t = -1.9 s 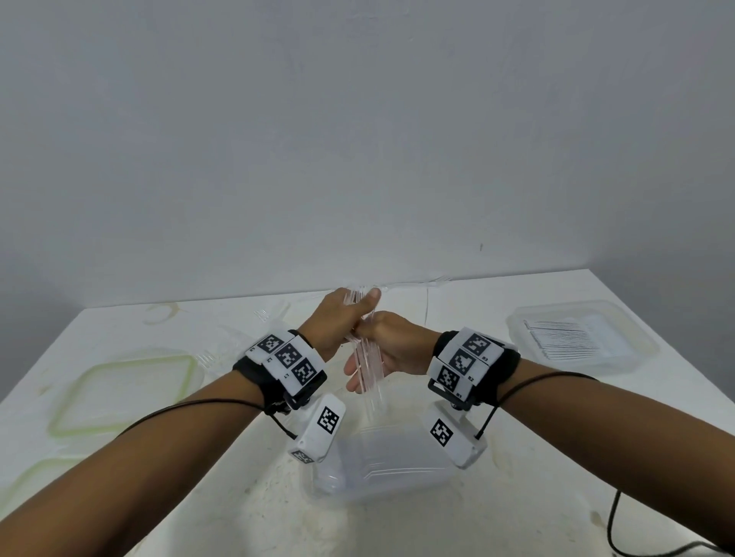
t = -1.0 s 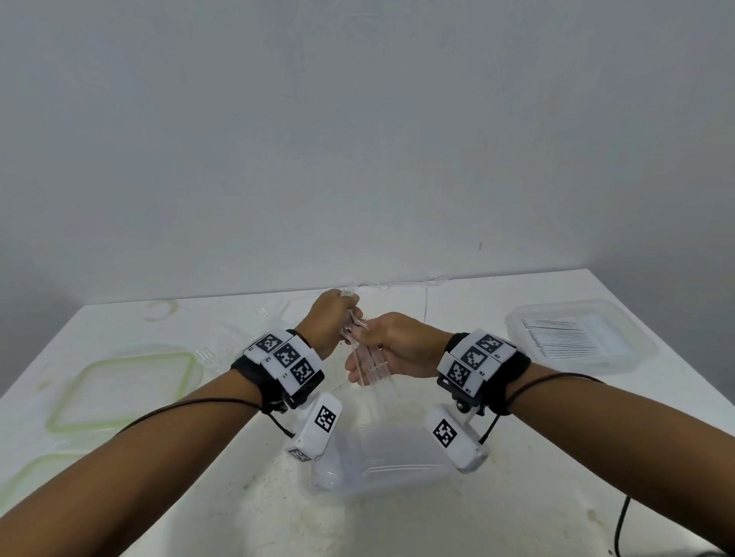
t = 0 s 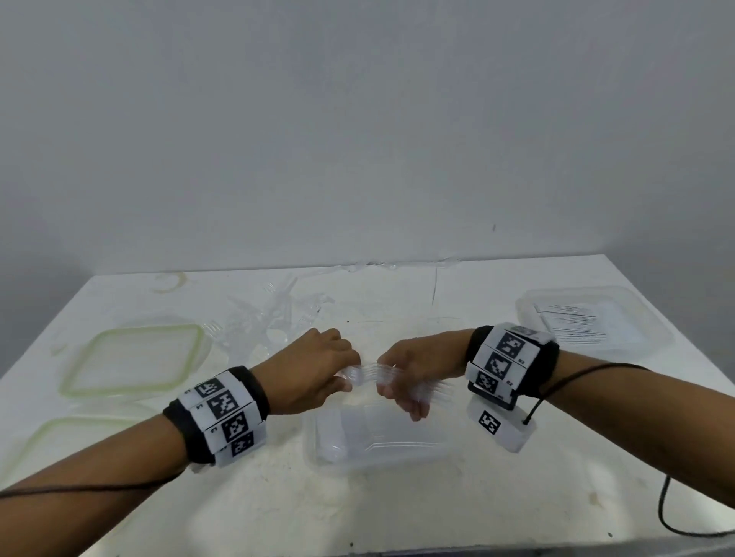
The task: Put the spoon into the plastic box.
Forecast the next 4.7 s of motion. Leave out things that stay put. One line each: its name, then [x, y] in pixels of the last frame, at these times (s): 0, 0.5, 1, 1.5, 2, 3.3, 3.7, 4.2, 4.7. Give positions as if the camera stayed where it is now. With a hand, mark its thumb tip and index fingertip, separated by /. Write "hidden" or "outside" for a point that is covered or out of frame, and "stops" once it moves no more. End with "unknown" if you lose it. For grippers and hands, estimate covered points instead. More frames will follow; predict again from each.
bunch of clear plastic spoons: [385, 377] [381, 386] [378, 387] [364, 384] [370, 390] [376, 397] [375, 397] stops
left hand: [354, 380]/[360, 370] [346, 400]/[361, 370] [331, 395]/[331, 384] [344, 401]/[347, 377] [352, 398]/[353, 382] [358, 389]/[359, 383] [357, 382]/[356, 388] [352, 390]/[356, 391] [358, 399]/[364, 388]
right hand: [385, 398]/[391, 394] [413, 388]/[412, 384] [428, 371]/[412, 370] [418, 375]/[405, 371] [411, 388]/[400, 376] [416, 403]/[412, 404] [415, 389]/[400, 380] [407, 396]/[402, 396] [396, 408]/[399, 400]

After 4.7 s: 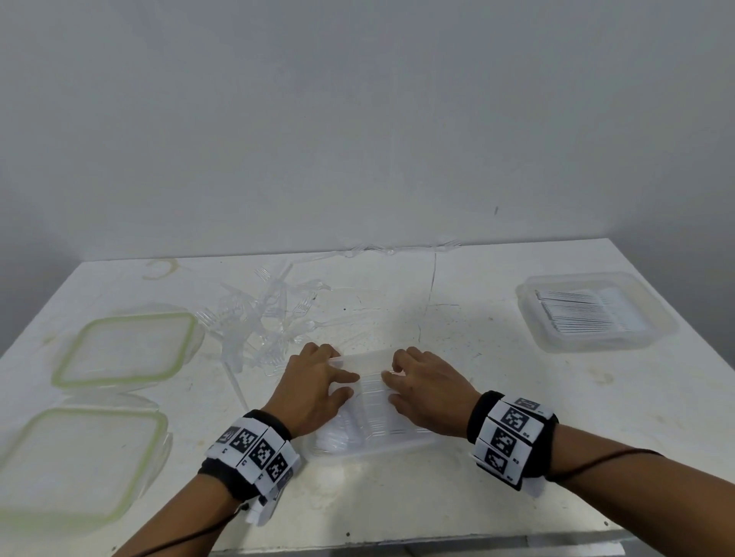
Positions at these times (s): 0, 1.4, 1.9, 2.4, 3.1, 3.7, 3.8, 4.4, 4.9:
stack of clear plastic cutlery: hidden hidden hidden hidden hidden [310, 282] [318, 285] [343, 279] [348, 301]
left hand: [354, 390]/[361, 379] [290, 347]/[287, 341] [274, 323]/[243, 311] [313, 311]/[300, 285] [288, 305]/[290, 308] [302, 290]/[286, 299] [314, 291]/[299, 297] [329, 284]/[325, 290] [339, 314]/[334, 312]
right hand: [393, 399]/[396, 390] [391, 364]/[395, 368] [414, 304]/[417, 310] [427, 307]/[428, 314] [371, 309]/[367, 302] [399, 272]/[401, 271] [387, 278]/[391, 270] [405, 284]/[405, 281] [439, 271]/[438, 276]

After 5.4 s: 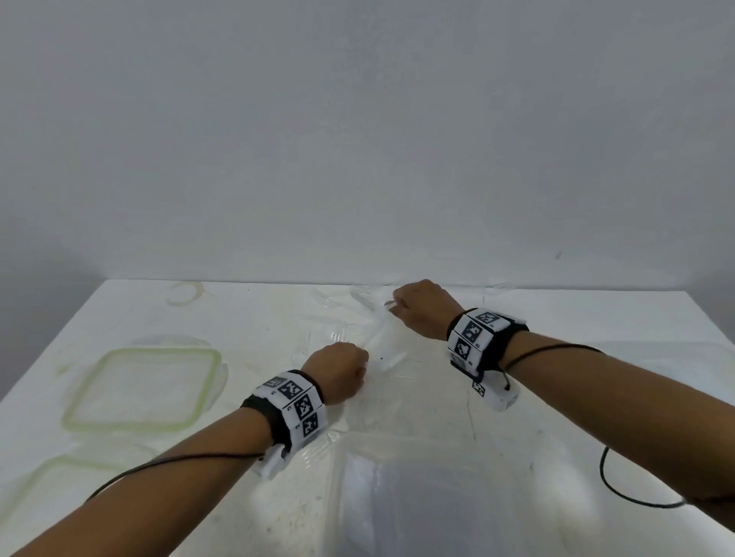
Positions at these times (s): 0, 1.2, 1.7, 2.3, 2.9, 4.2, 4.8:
stack of clear plastic cutlery: [374, 361] [388, 344] [393, 349] [404, 327] [424, 360] [395, 370] [401, 370]
left hand: [360, 367]/[356, 372] [376, 355]/[386, 344] [374, 361]/[379, 352] [410, 334]/[402, 342] [422, 362]/[421, 378] [406, 349]/[416, 345] [419, 345]/[420, 352]
right hand: [392, 304]/[414, 313] [486, 311]/[495, 318] [490, 335]/[515, 341] [441, 340]/[446, 344] [417, 358]/[394, 353] [431, 384]/[419, 403] [426, 400]/[436, 402]

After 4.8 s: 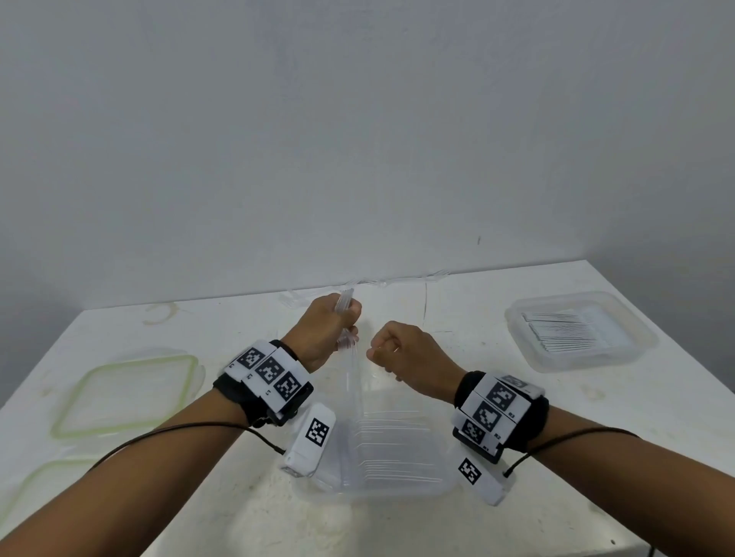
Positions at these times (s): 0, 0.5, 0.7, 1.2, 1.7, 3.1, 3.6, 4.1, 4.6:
stack of clear plastic cutlery: [347, 331] [371, 335] [381, 340] [379, 378] [381, 469] [372, 464] [357, 467] [375, 464] [376, 472]
left hand: [358, 308]/[358, 312] [393, 315]/[384, 305] [383, 355]/[372, 318] [352, 405]/[345, 399] [336, 467]/[352, 451] [350, 452]/[350, 456] [323, 407]/[333, 408] [363, 463]/[371, 441] [359, 465]/[368, 446]
right hand: [368, 349]/[377, 351] [357, 356]/[355, 367] [363, 338]/[359, 352] [388, 389]/[389, 373] [411, 466]/[397, 442] [392, 455]/[406, 454] [392, 445]/[390, 434] [399, 464]/[396, 445] [408, 474]/[403, 459]

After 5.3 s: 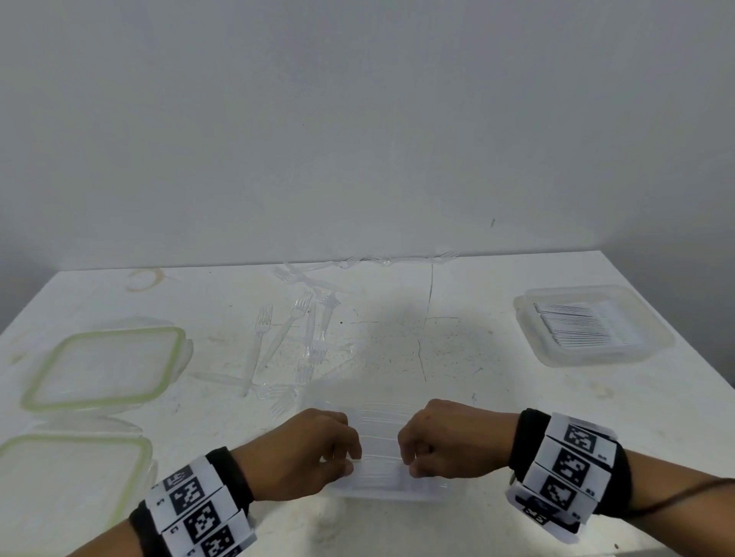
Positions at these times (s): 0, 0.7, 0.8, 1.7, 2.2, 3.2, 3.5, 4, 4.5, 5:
bunch of clear plastic forks: hidden hidden hidden hidden hidden [270, 391] [283, 355] [261, 317] [287, 310] [306, 289]
bunch of clear plastic forks: hidden hidden hidden hidden hidden [337, 306] [342, 277] [359, 275] [353, 282] [396, 277]
left hand: [356, 461]/[364, 456] [369, 462]/[377, 457] [367, 461]/[375, 457] [323, 404]/[348, 410] [261, 409]/[261, 380] [259, 388]/[263, 382] [283, 368]/[269, 368] [260, 331]/[245, 321] [291, 328]/[274, 321] [281, 304]/[288, 303]
right hand: [405, 462]/[407, 462] [416, 455]/[440, 460] [416, 451]/[443, 457] [393, 393]/[402, 401] [333, 381]/[322, 360] [359, 316]/[355, 317] [363, 293]/[366, 292] [370, 287]/[385, 290] [352, 303]/[366, 299] [397, 291]/[406, 293]

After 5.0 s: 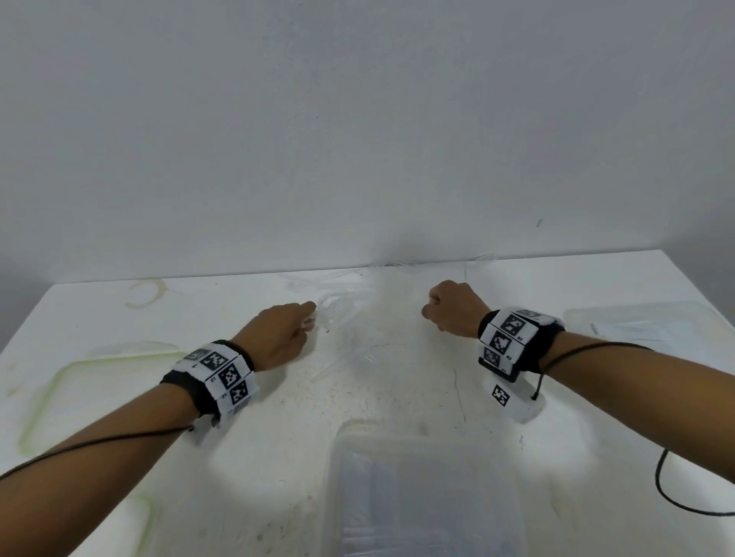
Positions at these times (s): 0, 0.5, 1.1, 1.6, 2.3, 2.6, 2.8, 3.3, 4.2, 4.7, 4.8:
bunch of clear plastic forks: [324, 310] [360, 316] [363, 316] [382, 324] [331, 288] [349, 272] [348, 284] [321, 312] [304, 351] stops
bunch of clear plastic forks: [427, 294] [483, 295] [433, 311] [412, 311] [453, 300] [458, 302] [461, 304] [447, 314] [336, 311] [341, 321] [339, 326]
left hand: [297, 329]/[304, 327] [349, 334]/[350, 324] [348, 327]/[343, 329] [374, 333]/[369, 325] [314, 294]/[315, 293] [338, 284]/[338, 283] [330, 292]/[332, 299] [322, 336]/[307, 316] [297, 358]/[302, 346] [289, 362]/[291, 356] [301, 362]/[300, 356]
right hand: [428, 311]/[440, 314] [496, 311]/[495, 326] [424, 317]/[431, 341] [408, 329]/[412, 325] [462, 322]/[451, 325] [461, 320]/[457, 327] [464, 320]/[457, 328] [430, 321]/[462, 330] [359, 324]/[350, 327] [334, 356]/[346, 344] [330, 357]/[342, 348]

